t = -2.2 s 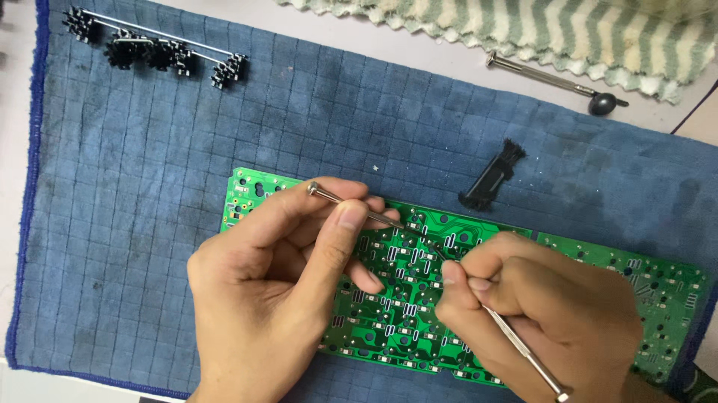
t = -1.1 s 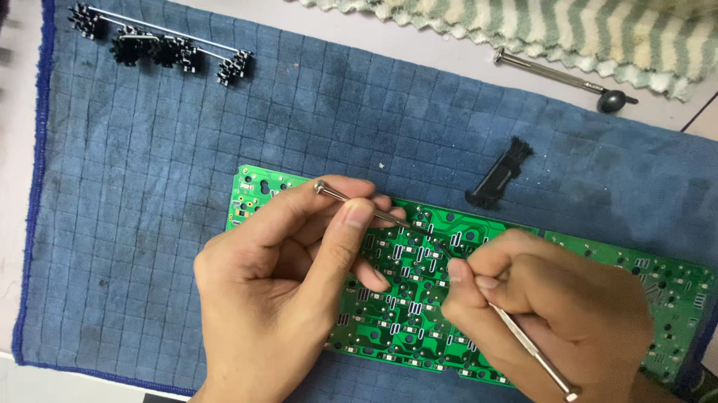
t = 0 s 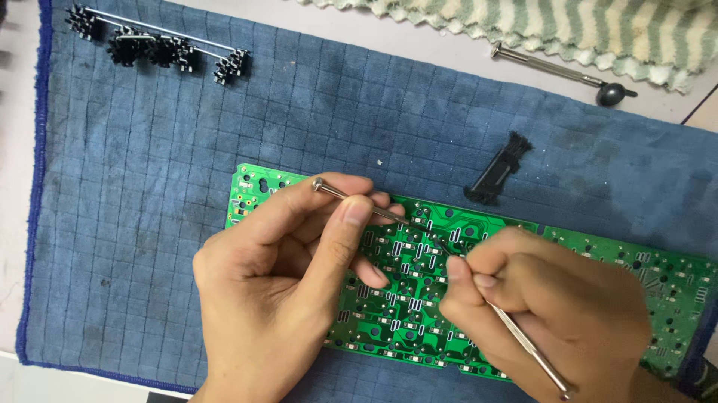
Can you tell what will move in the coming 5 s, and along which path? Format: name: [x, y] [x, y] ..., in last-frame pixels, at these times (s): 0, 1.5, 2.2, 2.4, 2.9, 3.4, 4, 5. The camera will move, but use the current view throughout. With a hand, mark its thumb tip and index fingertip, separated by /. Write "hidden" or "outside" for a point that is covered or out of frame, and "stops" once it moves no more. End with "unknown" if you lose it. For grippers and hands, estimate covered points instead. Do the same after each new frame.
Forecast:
silver precision screwdriver: [374, 209] [377, 209] [375, 210] [375, 210] [375, 208] [376, 215] [380, 235] [373, 235]
silver precision screwdriver: [500, 313] [497, 313] [501, 312] [499, 311] [502, 309] [506, 321] [522, 318] [514, 304]
left hand: [365, 214]/[373, 203] [367, 215]/[376, 195] [366, 214]/[376, 195] [365, 214]/[377, 198] [365, 212]/[377, 193] [366, 218]/[376, 198] [374, 232]/[380, 221] [374, 232]/[378, 218]
right hand: [446, 267]/[512, 314] [454, 265]/[495, 309] [458, 272]/[501, 308] [462, 282]/[465, 286] [461, 265]/[497, 303] [467, 285]/[508, 319] [460, 285]/[525, 330] [447, 279]/[528, 316]

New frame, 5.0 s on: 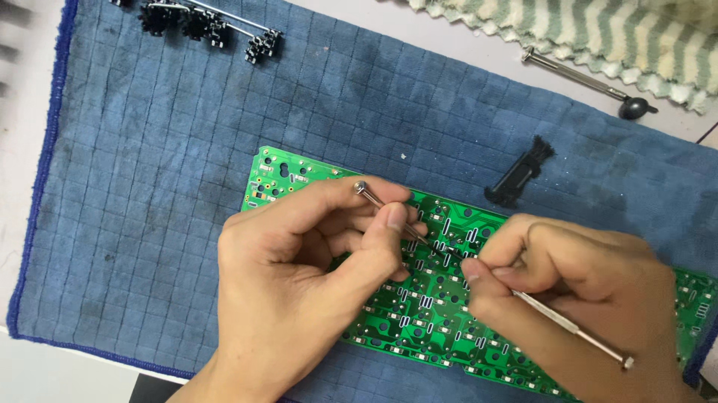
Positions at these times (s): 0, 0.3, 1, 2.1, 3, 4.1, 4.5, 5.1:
silver precision screwdriver: [399, 223] [402, 221] [405, 215] [394, 190] [385, 195] [393, 204] [396, 215] [384, 209]
silver precision screwdriver: [533, 302] [531, 304] [535, 306] [680, 192] [607, 265] [574, 285] outside [686, 299]
small black frayed fabric strip: [519, 172] [519, 172] [519, 172] [519, 172] [502, 203] [535, 172] [547, 160] [542, 146]
left hand: [401, 220]/[405, 207] [402, 221]/[406, 207] [402, 216]/[406, 203] [375, 182]/[394, 181] [354, 191]/[374, 171] [374, 205]/[394, 192] [378, 212]/[395, 212] [375, 210]/[395, 203]
right hand: [464, 275]/[547, 315] [467, 280]/[552, 316] [479, 282]/[555, 317] [553, 218]/[592, 228] [543, 268]/[579, 342] [480, 276]/[563, 318] [534, 216]/[674, 288] [682, 249]/[637, 247]

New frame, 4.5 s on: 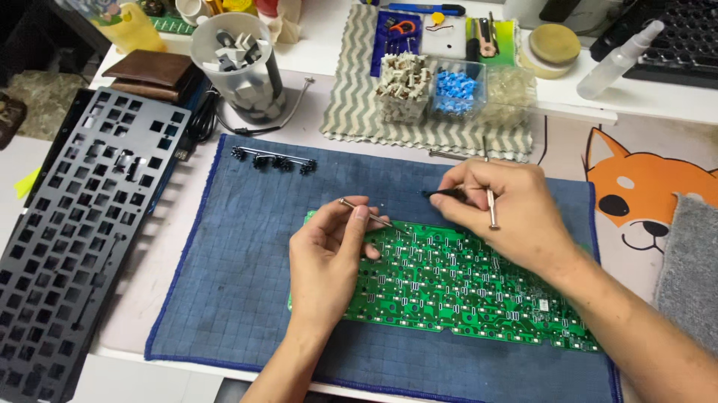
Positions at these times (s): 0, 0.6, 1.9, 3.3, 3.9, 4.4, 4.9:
silver precision screwdriver: [489, 185] [511, 230] [459, 257] [440, 262] stops
right hand: [435, 209]/[490, 217] [498, 208]/[485, 214] [433, 251]/[470, 266] [417, 253]/[443, 267] stops

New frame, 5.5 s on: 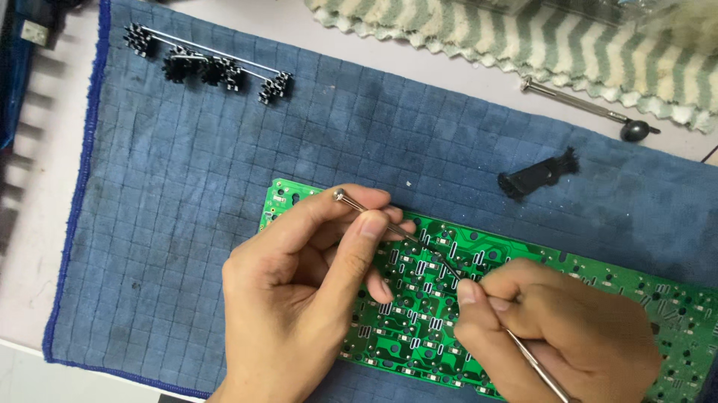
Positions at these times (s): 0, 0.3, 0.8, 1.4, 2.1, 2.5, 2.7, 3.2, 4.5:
right hand: [466, 281]/[493, 340] [467, 286]/[512, 349] [472, 291]/[509, 347] [467, 286]/[508, 343] [464, 294]/[526, 348] [466, 290]/[519, 348] [460, 292]/[521, 354] [464, 289]/[507, 351] [464, 293]/[512, 346]

